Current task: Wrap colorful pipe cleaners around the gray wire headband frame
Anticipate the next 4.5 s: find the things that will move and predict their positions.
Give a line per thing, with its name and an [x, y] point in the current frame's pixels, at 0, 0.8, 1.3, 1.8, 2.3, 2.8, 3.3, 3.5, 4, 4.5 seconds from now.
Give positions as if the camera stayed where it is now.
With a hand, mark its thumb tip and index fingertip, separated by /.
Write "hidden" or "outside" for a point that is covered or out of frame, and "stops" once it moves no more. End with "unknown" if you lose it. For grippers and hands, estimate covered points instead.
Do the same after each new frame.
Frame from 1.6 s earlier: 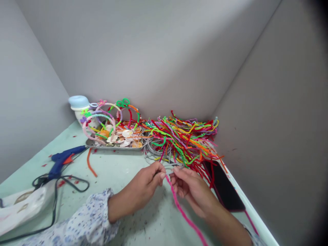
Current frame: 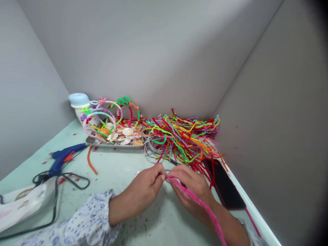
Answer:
pink pipe cleaner: [199, 202] [212, 150] [202, 148] [200, 149] [191, 144] [188, 146] [184, 155] [187, 149] [207, 173] [212, 185]
gray wire headband with green wrapping: [168, 172] [165, 179] [165, 181] [165, 181] [165, 184] [166, 184] [168, 186] [168, 187] [157, 187] [152, 184]
left hand: [165, 175]/[164, 183] [166, 182]/[166, 186] [167, 184]/[165, 187] [166, 184]/[166, 188] [167, 186]/[167, 189] [167, 188]/[167, 190] [167, 190]/[168, 193] [167, 190]/[169, 192] [158, 188]/[159, 191] [162, 181]/[160, 196]
right hand: [172, 180]/[165, 179] [170, 178]/[170, 184] [171, 178]/[173, 185] [171, 177]/[172, 183] [171, 178]/[172, 185] [171, 179]/[172, 187] [173, 180]/[173, 190] [174, 182]/[174, 190] [164, 182]/[163, 188] [166, 181]/[164, 184]

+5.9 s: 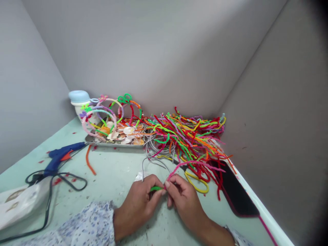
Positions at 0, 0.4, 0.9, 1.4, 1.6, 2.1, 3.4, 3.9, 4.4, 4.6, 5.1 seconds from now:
pink pipe cleaner: [191, 163] [188, 160] [186, 159] [187, 158] [187, 159] [189, 162] [189, 163] [181, 160] stops
gray wire headband with green wrapping: [158, 189] [159, 189] [156, 183] stops
left hand: [164, 189]/[164, 195] [163, 191]/[163, 195] [162, 184]/[161, 190] [161, 182]/[160, 187] [161, 183]/[160, 188] [161, 184]/[161, 188] [160, 184]/[162, 188] [161, 186]/[161, 190] [160, 185]/[162, 189] [161, 187]/[161, 192] [162, 185]/[164, 188]
right hand: [166, 182]/[167, 191] [164, 181]/[166, 190] [167, 180]/[168, 180] [166, 185]/[163, 183] [166, 185]/[163, 184] [167, 185]/[162, 184] [166, 185]/[163, 186] [165, 185]/[161, 190] [167, 184]/[163, 191] stops

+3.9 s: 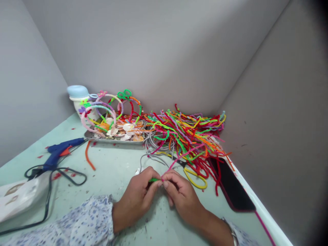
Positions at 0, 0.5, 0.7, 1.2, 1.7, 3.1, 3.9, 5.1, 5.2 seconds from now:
pink pipe cleaner: [180, 156] [180, 157] [180, 157] [180, 156] [172, 152] [171, 215] [175, 213] [182, 203] [182, 203]
gray wire headband with green wrapping: [156, 180] [156, 179] [156, 179] [156, 178] [151, 173] [153, 177] [154, 177] stops
left hand: [160, 182]/[160, 186] [159, 181]/[161, 185] [160, 182]/[161, 187] [161, 180]/[163, 184] [157, 173]/[160, 176] [160, 178]/[163, 183] stops
right hand: [165, 181]/[161, 186] [166, 180]/[162, 186] [166, 179]/[163, 189] [166, 179]/[163, 187] [169, 182]/[163, 177] [170, 184]/[162, 180] stops

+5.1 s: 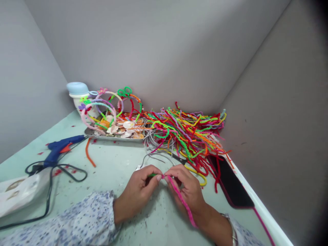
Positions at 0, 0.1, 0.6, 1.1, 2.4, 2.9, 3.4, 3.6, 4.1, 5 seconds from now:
pink pipe cleaner: [182, 199] [183, 198] [185, 196] [185, 193] [185, 194] [184, 191] [190, 187] [197, 168] [186, 163] [184, 158]
left hand: [161, 175]/[163, 181] [161, 175]/[163, 181] [162, 179]/[164, 184] [162, 182]/[162, 184] [160, 185]/[161, 187] [160, 185]/[161, 188] [159, 184]/[159, 186] [159, 183]/[158, 187] [159, 181]/[158, 185] [159, 178]/[158, 181]
right hand: [168, 178]/[164, 177] [168, 177]/[165, 178] [167, 176]/[165, 179] [166, 177]/[164, 181] [165, 178]/[164, 183] [164, 177]/[162, 181] [166, 175]/[167, 184] [172, 168]/[164, 175] [164, 184]/[160, 177] [165, 182]/[159, 176]

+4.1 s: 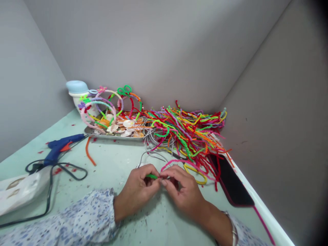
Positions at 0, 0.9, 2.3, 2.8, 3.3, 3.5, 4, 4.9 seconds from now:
left hand: [159, 180]/[158, 184] [159, 176]/[158, 180] [161, 175]/[162, 178] stops
right hand: [164, 182]/[160, 176] [165, 181]/[159, 174] [168, 176]/[162, 174] [167, 175]/[163, 173] [167, 176]/[164, 175] [167, 176]/[164, 176] [167, 177]/[163, 178] [165, 176]/[163, 182]

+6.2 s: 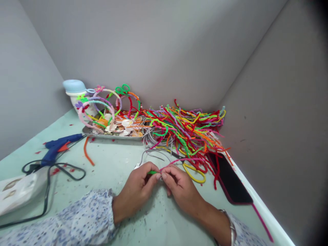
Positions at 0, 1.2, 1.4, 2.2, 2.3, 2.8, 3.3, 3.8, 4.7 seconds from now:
right hand: [164, 173]/[161, 179] [164, 173]/[164, 183] [164, 174]/[164, 183] [163, 181]/[163, 181] [162, 181]/[163, 181] [162, 182]/[162, 181] [165, 180]/[163, 181] [163, 178]/[161, 179] [167, 174]/[167, 168]

